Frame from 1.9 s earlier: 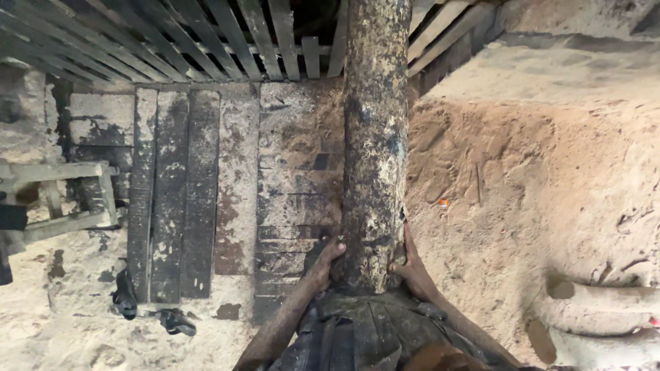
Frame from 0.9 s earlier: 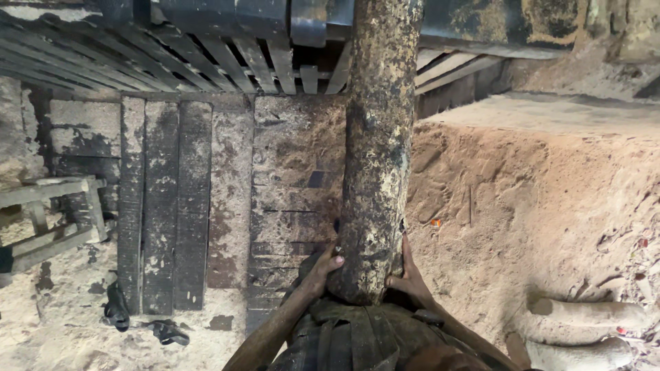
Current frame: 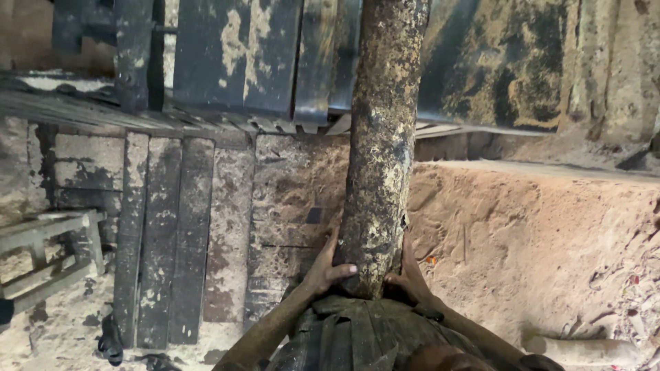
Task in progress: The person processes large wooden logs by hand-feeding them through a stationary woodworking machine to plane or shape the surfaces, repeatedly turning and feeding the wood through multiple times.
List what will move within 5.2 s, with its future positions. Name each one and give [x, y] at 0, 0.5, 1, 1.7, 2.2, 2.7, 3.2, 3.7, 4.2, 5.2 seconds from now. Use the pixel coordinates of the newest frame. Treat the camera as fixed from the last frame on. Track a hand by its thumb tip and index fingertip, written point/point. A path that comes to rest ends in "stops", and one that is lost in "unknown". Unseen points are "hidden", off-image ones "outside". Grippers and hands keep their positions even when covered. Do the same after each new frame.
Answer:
long wooden log: [384, 144] [397, 80] [409, 53] [422, 26] outside outside outside outside [480, 57] [382, 258]
dark metal fence guide bar: [316, 57] [316, 57] [316, 57] [316, 57] [316, 57] [316, 57] [308, 7] [310, 48] [327, 71] [327, 71]
left hand: [353, 271]/[340, 223] [362, 208]/[349, 172] [363, 157]/[356, 126] [370, 78]/[361, 50] [368, 8]/outside [338, 58]/[330, 39] [303, 95]/[303, 97] [324, 166]/[288, 162] [383, 156]/[382, 135] [333, 291]/[347, 290]
right hand: [381, 277]/[405, 227] [395, 223]/[410, 182] [408, 177]/[423, 137] [429, 103]/[448, 64] [434, 34]/outside outside outside [308, 136]/[324, 84] [391, 93]/[425, 49] [379, 274]/[407, 231]

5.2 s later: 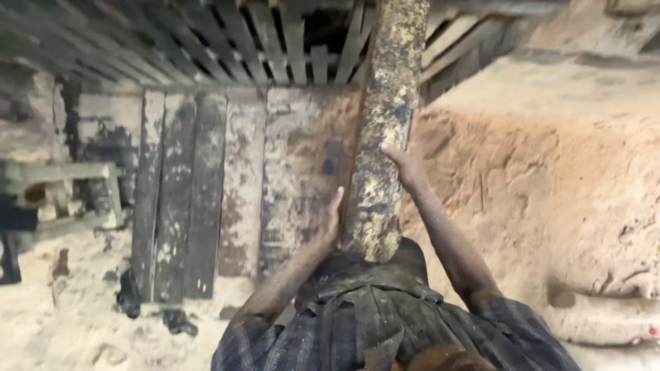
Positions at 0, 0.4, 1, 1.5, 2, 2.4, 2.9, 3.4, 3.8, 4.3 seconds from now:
long wooden log: [388, 129] [359, 151] [356, 120] [355, 87] [356, 47] [363, 21] outside outside outside outside
left hand: [338, 192]/[353, 197] [318, 226]/[337, 230] [315, 205]/[330, 203] [318, 195]/[336, 200] [320, 159]/[340, 162] [333, 178]/[318, 141] [359, 185]/[339, 130] [363, 113]/[339, 59] [358, 34]/outside outside
right hand: [385, 149]/[414, 114] [352, 186]/[385, 145] [353, 160]/[387, 122] [351, 144]/[385, 107] [352, 109]/[385, 71] [360, 134]/[395, 91] [371, 195]/[391, 136] [376, 129]/[394, 72] [374, 72]/[396, 10] outside

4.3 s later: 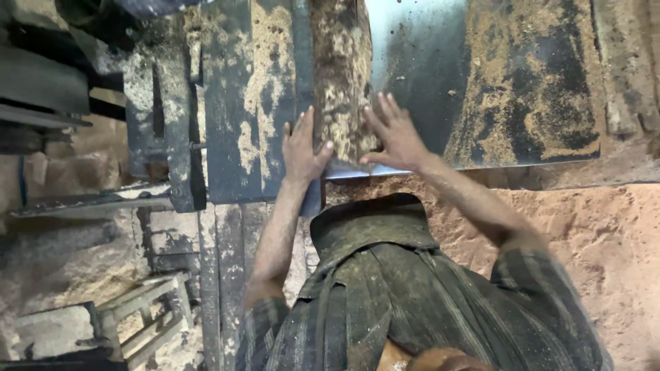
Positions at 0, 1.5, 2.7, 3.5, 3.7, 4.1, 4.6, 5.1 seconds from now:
long wooden log: [343, 77] hidden [454, 232] [425, 329] [414, 342] [414, 323] [412, 313] [413, 307]
left hand: [330, 140]/[308, 109] [304, 173]/[275, 148] [448, 308]/[448, 288] outside outside outside outside outside
right hand: [365, 162]/[368, 107] [461, 105]/[501, 80] [491, 334]/[483, 294] outside outside outside outside outside

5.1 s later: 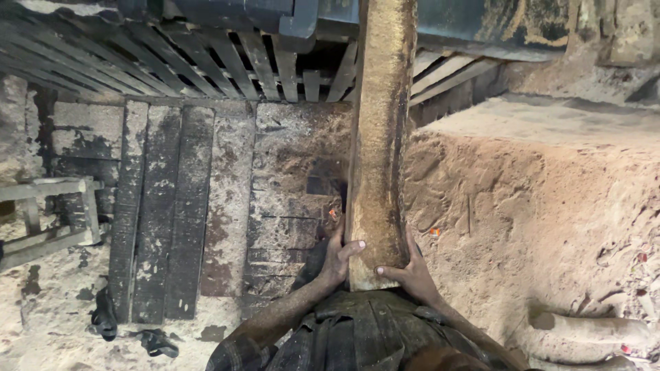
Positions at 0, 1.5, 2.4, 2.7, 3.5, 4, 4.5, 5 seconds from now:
long wooden log: [381, 144] [376, 86] [385, 35] [386, 21] outside outside outside outside
left hand: [359, 246]/[355, 212] [352, 187]/[349, 157] [360, 128]/[357, 104] [366, 99]/[355, 76] [372, 42]/[360, 20] [372, 2]/outside outside outside
right hand: [377, 271]/[407, 226] [371, 218]/[401, 175] [379, 156]/[392, 123] [384, 132]/[406, 95] [393, 64]/[417, 27] [392, 23]/outside outside outside

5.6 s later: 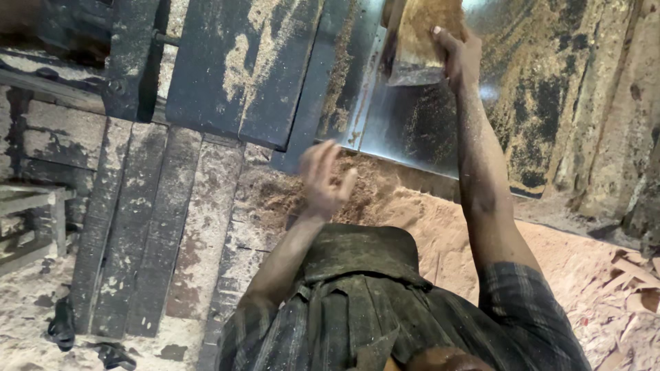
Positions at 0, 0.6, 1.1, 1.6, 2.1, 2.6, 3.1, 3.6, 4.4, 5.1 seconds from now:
long wooden log: [425, 39] outside outside outside [453, 158] [358, 265] [317, 292] [313, 277] [312, 248] [323, 177]
dark metal fence guide bar: [317, 82] [315, 60] [308, 49] [311, 70] [308, 59] stops
left hand: [350, 167]/[336, 143] [307, 147]/[279, 131] [305, 137]/[278, 119] [304, 131]/[292, 122] [383, 227]/[385, 203] [316, 355]/[320, 315] outside/[278, 362] outside/[276, 344] [271, 366]/[274, 315] [286, 285]/[292, 251]
right hand: [442, 32]/[442, 24] outside [402, 23]/[404, 19] [321, 93]/[339, 59] [444, 147]/[504, 111] [350, 290]/[388, 251] [306, 345]/[343, 294] [306, 320]/[342, 274] [299, 297]/[339, 250] [315, 213]/[350, 181]

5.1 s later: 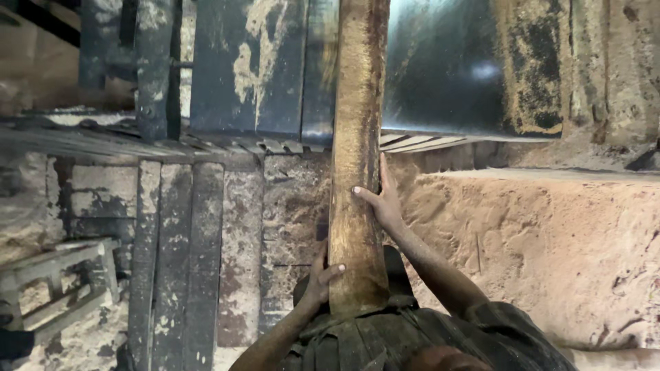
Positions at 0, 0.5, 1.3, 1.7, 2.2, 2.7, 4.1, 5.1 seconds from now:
long wooden log: [357, 155] [359, 148] [365, 97] [363, 62] [360, 30] [362, 0] hidden [388, 3]
left hand: [340, 266]/[340, 235] [340, 298]/[327, 247] [340, 242]/[332, 206] [337, 197]/[332, 161] [339, 136]/[326, 100] [338, 70]/[327, 37] [330, 78]/[314, 46] [308, 90]/[297, 79]
right hand: [356, 191]/[384, 154] [361, 231]/[386, 191] [368, 208]/[391, 170] [369, 150]/[391, 114] [381, 68]/[393, 45] outside [437, 55]/[442, 45] [398, 121]/[431, 95]

